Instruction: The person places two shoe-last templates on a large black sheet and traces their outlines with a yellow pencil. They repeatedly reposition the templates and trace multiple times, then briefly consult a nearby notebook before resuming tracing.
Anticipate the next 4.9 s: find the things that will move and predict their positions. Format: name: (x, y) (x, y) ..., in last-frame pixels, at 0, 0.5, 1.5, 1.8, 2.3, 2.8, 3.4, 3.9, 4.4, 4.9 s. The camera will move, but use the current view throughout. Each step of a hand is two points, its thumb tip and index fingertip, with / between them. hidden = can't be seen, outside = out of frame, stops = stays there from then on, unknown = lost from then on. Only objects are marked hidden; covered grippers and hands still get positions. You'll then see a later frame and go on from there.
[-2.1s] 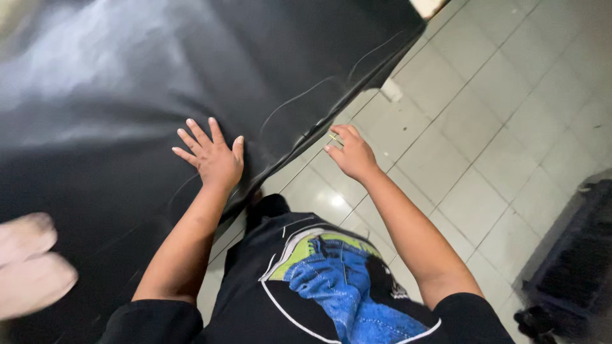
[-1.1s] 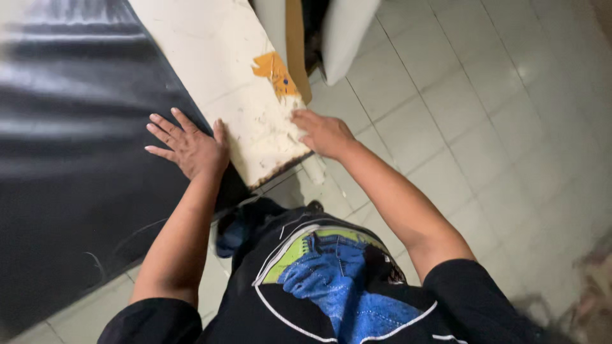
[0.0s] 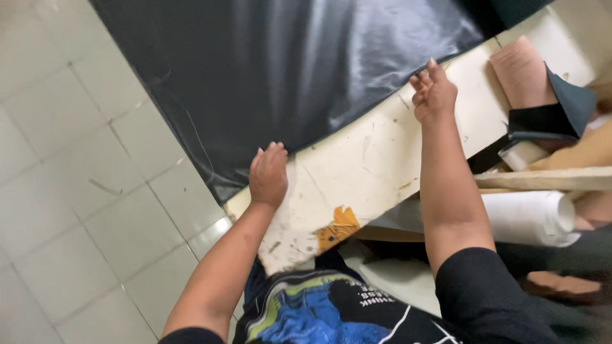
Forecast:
large black sheet: (296, 57) (284, 31) (291, 66) (307, 69) (340, 62) (340, 62) (340, 62) (340, 62) (340, 62) outside
yellow pencil: hidden hidden hidden hidden hidden (334, 162) outside outside outside outside
left hand: (283, 161)/(285, 154) (278, 163)/(276, 147) (301, 211)/(290, 197) (290, 212)/(277, 185) (210, 257)/(204, 236) (117, 263)/(114, 248) outside outside outside outside
right hand: (430, 54)/(423, 64) (445, 29)/(440, 48) (447, 114)/(486, 107) (439, 114)/(463, 98) (318, 173)/(327, 162) (330, 158)/(336, 154) outside outside outside outside

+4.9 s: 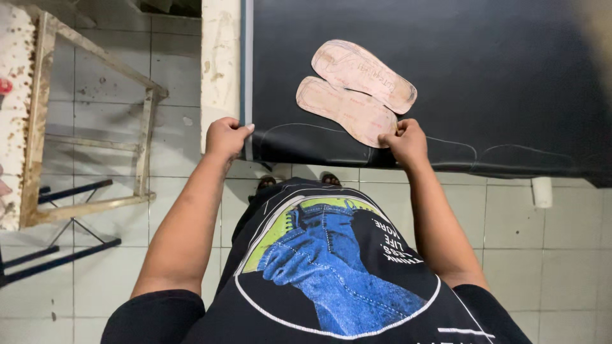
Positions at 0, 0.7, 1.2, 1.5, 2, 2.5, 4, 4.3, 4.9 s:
large black sheet: (440, 81) (439, 88) (445, 69) (398, 94) stops
joined pair of pink sole templates: (356, 91) (358, 84) (352, 104) (337, 96) (292, 85) stops
yellow pencil: (399, 131) (413, 113) (399, 124) (391, 130) (353, 108) (355, 114) (352, 110) stops
left hand: (253, 126)/(245, 132) (281, 113)/(277, 87) (270, 46)/(260, 15) (267, 95)/(264, 71) (242, 121)/(239, 102) (241, 117)/(239, 102) stops
right hand: (381, 137)/(397, 128) (401, 112)/(407, 108) (390, 137)/(398, 129) (375, 133)/(384, 125) (343, 121)/(351, 103) (342, 125)/(348, 106) stops

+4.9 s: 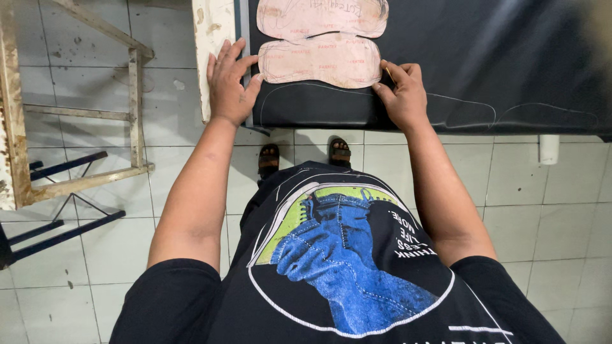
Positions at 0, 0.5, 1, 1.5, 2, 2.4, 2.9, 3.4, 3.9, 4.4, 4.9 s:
joined pair of pink sole templates: (321, 37) (323, 35) (326, 32) (335, 31) (337, 33) (334, 30) (334, 32) (340, 34) stops
yellow pencil: (388, 72) (386, 73) (353, 62) (315, 49) (274, 35) (316, 23) (370, 6) outside (392, 32) hidden hidden
left hand: (259, 78)/(258, 61) (269, 76)/(279, 69) (332, 87)/(323, 61) (343, 85)/(341, 62) (336, 98)/(337, 87) (338, 75)/(332, 65) (330, 83)/(328, 68) (334, 89)/(341, 71) (330, 92)/(339, 73) (328, 82)/(339, 77) (329, 50)/(333, 63)
right hand: (376, 86)/(385, 63) (376, 85)/(384, 62) (335, 41)/(335, 38) (300, 70)/(303, 70) (269, 42)/(270, 44) (294, 20)/(298, 23) outside outside (380, 30)/(382, 27) (399, 79)/(403, 79) (379, 84)/(381, 85)

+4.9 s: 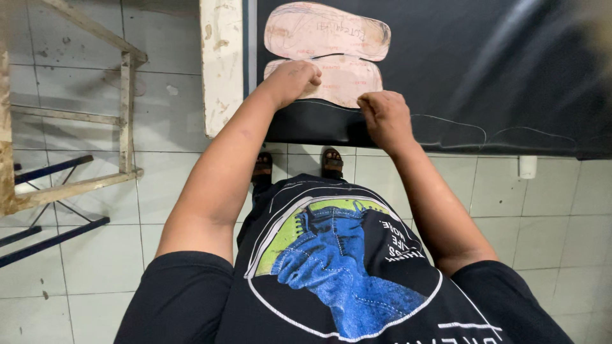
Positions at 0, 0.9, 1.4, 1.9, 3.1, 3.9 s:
joined pair of pink sole templates: (326, 55) (325, 57) (323, 56) (339, 59) (433, 64) (429, 67)
yellow pencil: hidden (334, 53) (363, 61) hidden (486, 94) (485, 99)
left hand: (313, 69)/(317, 80) (310, 87)/(319, 81) (304, 89)/(313, 81) (343, 108)/(351, 90) (370, 106)/(371, 82) (370, 104)/(367, 86)
right hand: (360, 102)/(362, 103) (329, 51)/(325, 51) (373, 51)/(370, 56) (382, 84)/(380, 89) (468, 100)/(478, 99) (467, 104)/(475, 100)

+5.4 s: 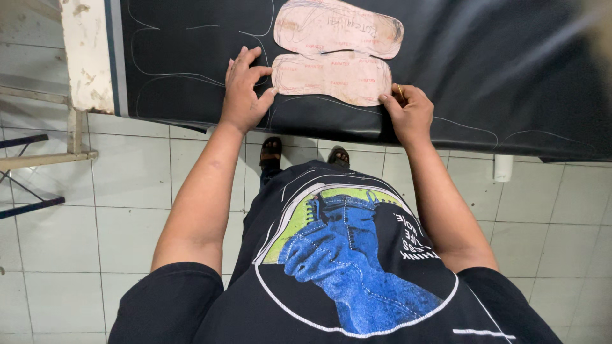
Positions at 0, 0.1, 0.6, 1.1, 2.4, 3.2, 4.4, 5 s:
yellow pencil: (400, 92) (400, 92) (397, 93) hidden (280, 51) outside hidden hidden
left hand: (275, 90)/(271, 73) (275, 90)/(272, 74) (273, 90)/(272, 71) (350, 102)/(342, 82) (349, 116)/(355, 101) (345, 109)/(347, 93) (330, 101)/(343, 91) (333, 53)/(344, 69)
right hand: (383, 96)/(393, 89) (383, 96)/(393, 89) (382, 96)/(392, 93) (351, 65)/(352, 61) (276, 54)/(279, 53) outside (396, 89)/(398, 88) (317, 93)/(316, 87)

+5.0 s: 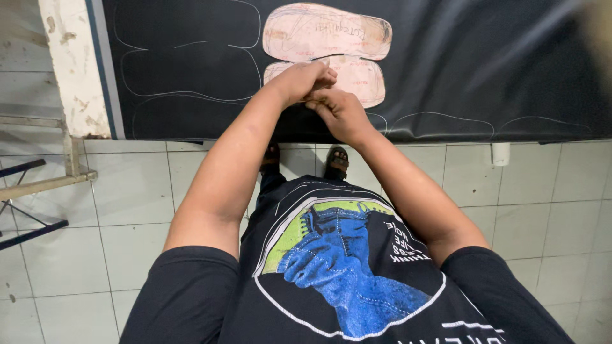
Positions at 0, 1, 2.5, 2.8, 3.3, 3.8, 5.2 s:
joined pair of pink sole templates: (325, 56) (326, 57) (456, 55) (441, 68) (436, 67) stops
yellow pencil: hidden (370, 44) hidden (496, 91) (492, 96) (489, 100) hidden
left hand: (326, 64)/(337, 78) (323, 108)/(333, 87) (360, 107)/(351, 82) (382, 110)/(378, 85) (378, 107)/(376, 90) (378, 108)/(376, 90) (418, 122)/(422, 102)
right hand: (314, 105)/(312, 99) (367, 47)/(367, 49) (499, 94)/(496, 93) (479, 99)/(480, 84) (476, 103)/(482, 89) (472, 107)/(482, 87) (419, 72)/(416, 68)

